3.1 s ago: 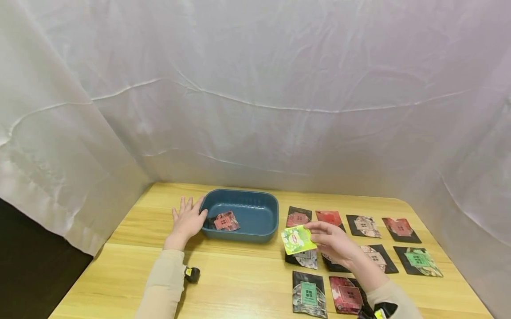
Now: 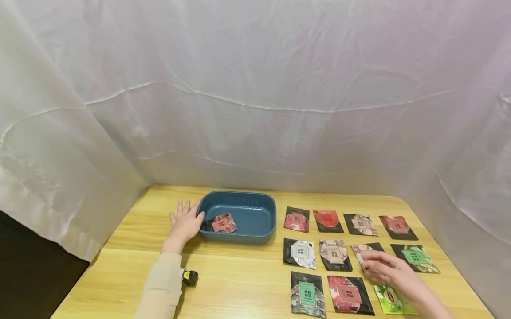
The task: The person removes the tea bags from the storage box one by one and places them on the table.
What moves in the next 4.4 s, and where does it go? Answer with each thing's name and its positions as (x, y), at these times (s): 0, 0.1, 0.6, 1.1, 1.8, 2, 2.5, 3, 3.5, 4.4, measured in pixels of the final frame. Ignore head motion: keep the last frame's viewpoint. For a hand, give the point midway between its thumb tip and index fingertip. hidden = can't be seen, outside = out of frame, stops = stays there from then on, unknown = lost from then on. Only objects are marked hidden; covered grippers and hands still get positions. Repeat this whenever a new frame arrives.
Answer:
right hand: (365, 259) (358, 256) (314, 242) (267, 226) (242, 202) (238, 204) (237, 208) (233, 210) (228, 210) (224, 211)

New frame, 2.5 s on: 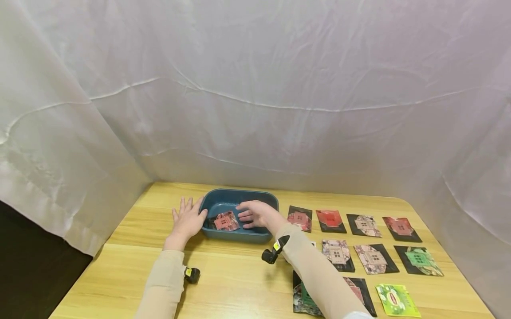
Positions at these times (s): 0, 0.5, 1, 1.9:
right hand: (240, 207) (235, 208) (231, 208) (226, 209)

